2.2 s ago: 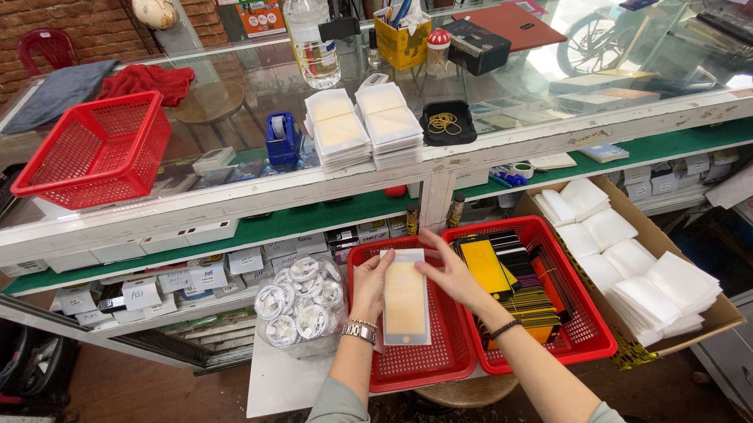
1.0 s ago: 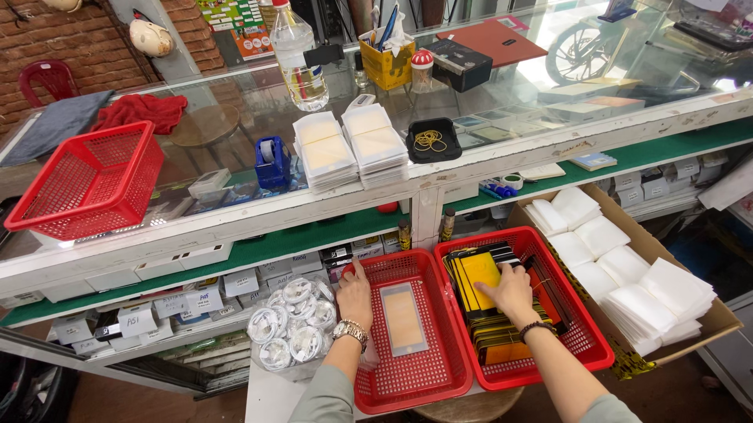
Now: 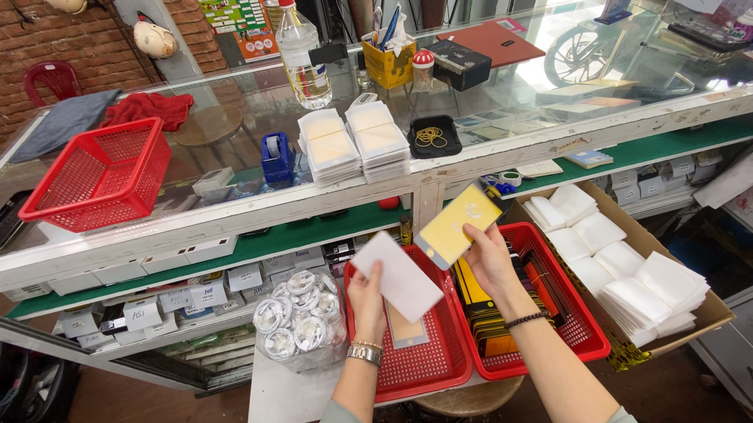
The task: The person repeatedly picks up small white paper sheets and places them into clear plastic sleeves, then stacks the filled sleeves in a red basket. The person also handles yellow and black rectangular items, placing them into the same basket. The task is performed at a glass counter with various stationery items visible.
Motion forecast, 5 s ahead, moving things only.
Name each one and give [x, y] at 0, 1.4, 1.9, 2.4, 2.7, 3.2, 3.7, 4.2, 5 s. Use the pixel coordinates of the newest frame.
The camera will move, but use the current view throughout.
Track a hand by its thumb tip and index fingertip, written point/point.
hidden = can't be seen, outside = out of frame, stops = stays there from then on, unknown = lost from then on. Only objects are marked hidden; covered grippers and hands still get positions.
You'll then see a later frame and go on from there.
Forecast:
yellow and black screen protector: [461, 223] [462, 219] [447, 235] [414, 310] [403, 317] [404, 314] hidden hidden hidden
translucent white sleeve: [398, 276] [426, 302] [420, 299] [412, 306] [402, 311] [405, 320] stops
yellow and black screen protector: [473, 282] [473, 282] [473, 282] [473, 282] [473, 282] [474, 271] [475, 219] [464, 208] [445, 206]
left hand: [381, 258]/[382, 253] [427, 284]/[430, 283] [415, 273]/[424, 275] [402, 266]/[409, 267] [379, 276]/[367, 269] [361, 286]/[355, 253] [407, 260]/[408, 259] [407, 264]/[410, 265] [400, 253]/[402, 250]
right hand: [465, 227]/[465, 209] [470, 221]/[467, 206] [451, 236]/[450, 212] [419, 271]/[411, 254] [407, 308]/[410, 284] [463, 277]/[496, 252] [477, 221]/[477, 209] [473, 214]/[469, 200] [459, 210]/[454, 192]

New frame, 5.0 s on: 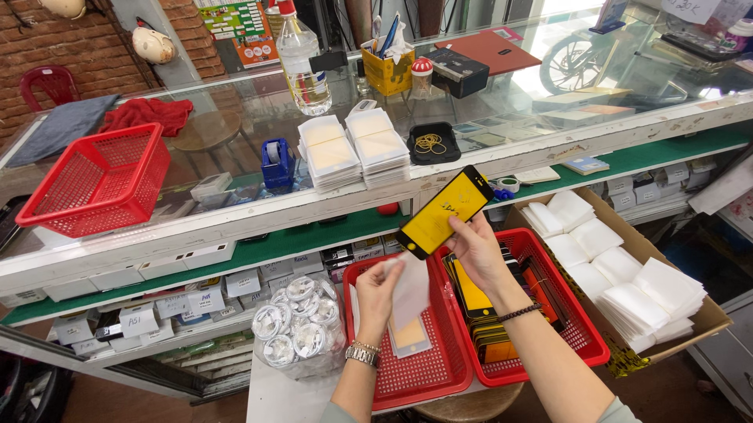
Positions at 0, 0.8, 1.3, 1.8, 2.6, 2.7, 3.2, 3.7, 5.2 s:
yellow and black screen protector: [445, 213] [441, 243] [457, 228] [416, 263] [410, 323] [410, 323] [410, 323] [410, 323] hidden
translucent white sleeve: [408, 291] [421, 311] [424, 308] [413, 312] [410, 323] [410, 323] [410, 323] [410, 323] hidden
yellow and black screen protector: [473, 288] [473, 288] [473, 288] [473, 288] [473, 288] [471, 277] [475, 252] [451, 262] [433, 230]
translucent white sleeve: hidden hidden hidden hidden hidden hidden [399, 293] [404, 307] [412, 306]
left hand: [399, 259]/[401, 256] [429, 280]/[431, 279] [420, 280]/[424, 277] [404, 274]/[412, 273] [360, 293]/[358, 277] [359, 291]/[357, 272] [399, 276]/[396, 271] [411, 290]/[411, 287] [404, 275]/[409, 275]
right hand: [458, 216]/[453, 198] [446, 236]/[446, 217] [464, 233]/[464, 218] [430, 240]/[426, 219] [440, 277]/[455, 251] [456, 282]/[484, 257] [469, 249]/[468, 242] [449, 259]/[436, 248] [440, 232]/[437, 218]

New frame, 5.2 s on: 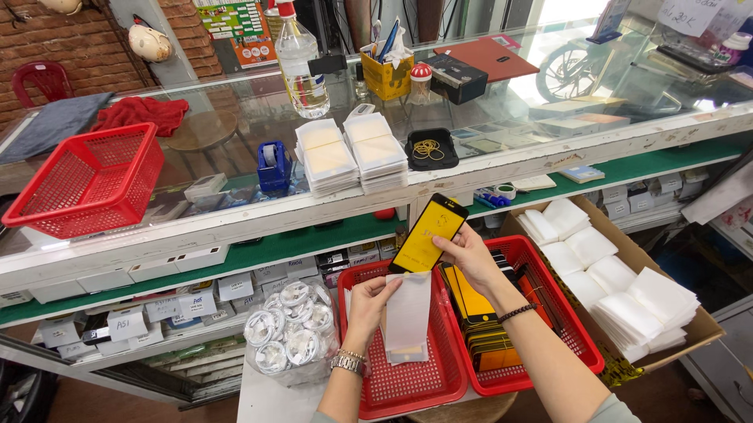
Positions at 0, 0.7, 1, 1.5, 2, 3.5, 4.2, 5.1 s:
yellow and black screen protector: [429, 236] [408, 287] [392, 304] [400, 327] [400, 327] [400, 327] [400, 327] hidden
translucent white sleeve: [407, 313] [401, 316] [392, 302] [400, 327] [400, 327] [400, 327] [400, 327] hidden
yellow and black screen protector: hidden hidden [472, 282] [472, 282] [488, 273] [427, 274] [465, 217] [419, 266]
translucent white sleeve: hidden hidden hidden hidden [363, 276] [377, 267] [411, 294] [412, 311]
left hand: [399, 281]/[405, 281] [401, 268]/[406, 270] [380, 254]/[382, 259] [352, 292]/[349, 283] [356, 284]/[356, 286] [353, 260]/[353, 250] [411, 282]/[414, 281] [402, 281]/[411, 280]
right hand: [436, 238]/[433, 224] [419, 250]/[414, 238] [403, 310]/[403, 279] [443, 281]/[464, 258] [479, 272]/[493, 267] [431, 274]/[424, 263] [465, 229]/[465, 212] [432, 237]/[429, 219]

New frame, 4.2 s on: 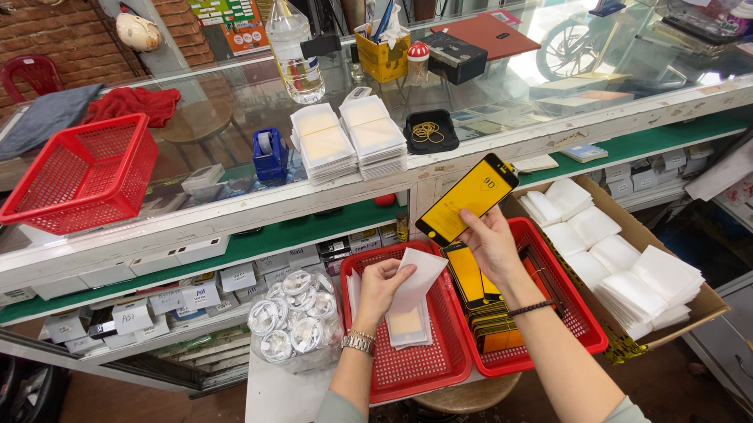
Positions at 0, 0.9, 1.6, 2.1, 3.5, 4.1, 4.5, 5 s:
yellow and black screen protector: [467, 200] [421, 251] [406, 303] [406, 303] hidden hidden hidden hidden
translucent white sleeve: [414, 280] [415, 296] [408, 305] [408, 305] [408, 305] [408, 305] [408, 305] hidden
yellow and black screen protector: [496, 268] [496, 268] [496, 268] [490, 244] [430, 222] [430, 218] [428, 225] [416, 231]
translucent white sleeve: hidden hidden hidden [379, 280] [410, 302] [403, 297] [399, 293] [409, 302]
left hand: [414, 268]/[416, 266] [405, 266]/[413, 266] [359, 285]/[351, 266] [375, 266]/[373, 262] [410, 275]/[410, 269] [399, 270]/[404, 269] [401, 276]/[403, 275] [403, 273]/[409, 272]
right hand: [467, 212]/[467, 195] [433, 222]/[430, 204] [454, 262]/[469, 236] [478, 243]/[481, 233] [431, 238]/[426, 218] [434, 233]/[431, 215] [434, 235]/[429, 213] [421, 244]/[416, 223]

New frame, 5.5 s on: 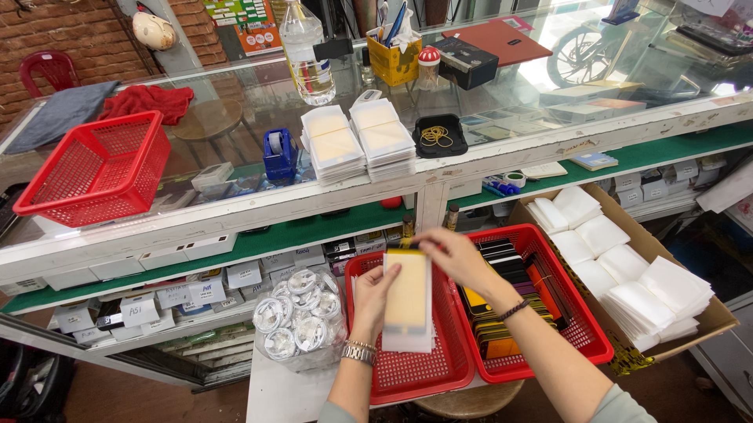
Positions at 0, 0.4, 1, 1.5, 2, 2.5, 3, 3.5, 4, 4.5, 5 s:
yellow and black screen protector: [407, 291] [409, 307] [412, 317] [412, 324] [412, 324] [412, 324] [412, 324] [412, 324] [412, 324] [412, 324] hidden
translucent white sleeve: [407, 302] [409, 306] [412, 317] [413, 328] stops
yellow and black screen protector: [474, 294] [474, 294] [474, 294] [476, 277] [468, 270] [461, 256] [430, 249] [430, 278] [448, 289] [451, 228] [441, 237]
translucent white sleeve: hidden hidden hidden hidden [361, 290] [386, 284] [407, 289] [390, 285] [410, 316] [401, 291] [413, 310]
left hand: [398, 265]/[404, 267] [402, 289]/[394, 278] [404, 307]/[393, 289] [369, 358]/[370, 331] [375, 325]/[379, 327] [393, 277]/[388, 266] [391, 259]/[399, 258] [397, 262]/[398, 260] [400, 275]/[404, 281] [396, 277]/[388, 284] [408, 293]/[407, 292]
right hand: [420, 248]/[412, 234] [418, 284]/[427, 244] [458, 289]/[488, 258] [463, 285]/[489, 260] [459, 279]/[487, 260] [458, 259]/[456, 247] [429, 263]/[425, 249] [427, 270]/[421, 253] [436, 267]/[425, 253] [443, 228]/[443, 212] [437, 235]/[433, 221]

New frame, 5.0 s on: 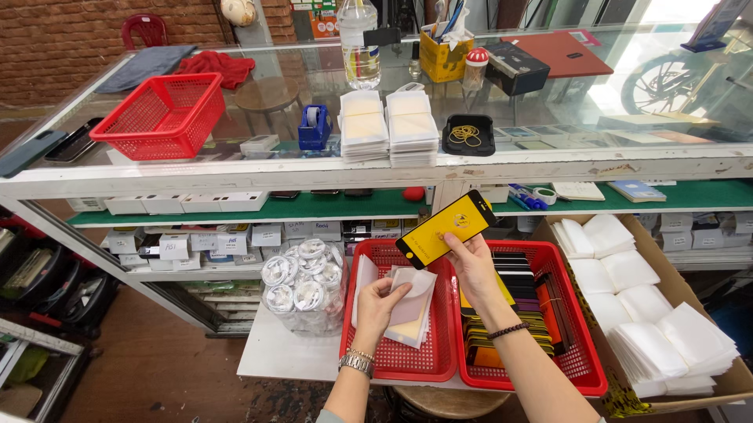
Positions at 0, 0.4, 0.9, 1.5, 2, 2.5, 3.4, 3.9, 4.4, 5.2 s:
yellow and black screen protector: [446, 229] [446, 234] [421, 254] [402, 302] [405, 288] [416, 290] stops
translucent white sleeve: hidden hidden hidden hidden [370, 269] [387, 262] [381, 289] [411, 260] [409, 281] [401, 329]
translucent white sleeve: hidden hidden hidden hidden hidden hidden [435, 255] [427, 284] [412, 285] [415, 329]
left hand: [411, 285]/[411, 283] [408, 287]/[411, 287] [403, 283]/[410, 288] [395, 274]/[394, 279] [367, 291]/[365, 268] [379, 266]/[375, 276] [383, 273]/[379, 270] [401, 246]/[387, 238] [401, 255]/[404, 256] [437, 340]/[437, 282]
right hand: [451, 234]/[451, 220] [450, 239]/[453, 225] [428, 260]/[427, 242] [411, 302]/[424, 266] [421, 277]/[424, 263] [389, 275]/[389, 274] [445, 262]/[442, 262] [432, 277]/[429, 276] [466, 286]/[497, 266] [470, 288]/[500, 262]

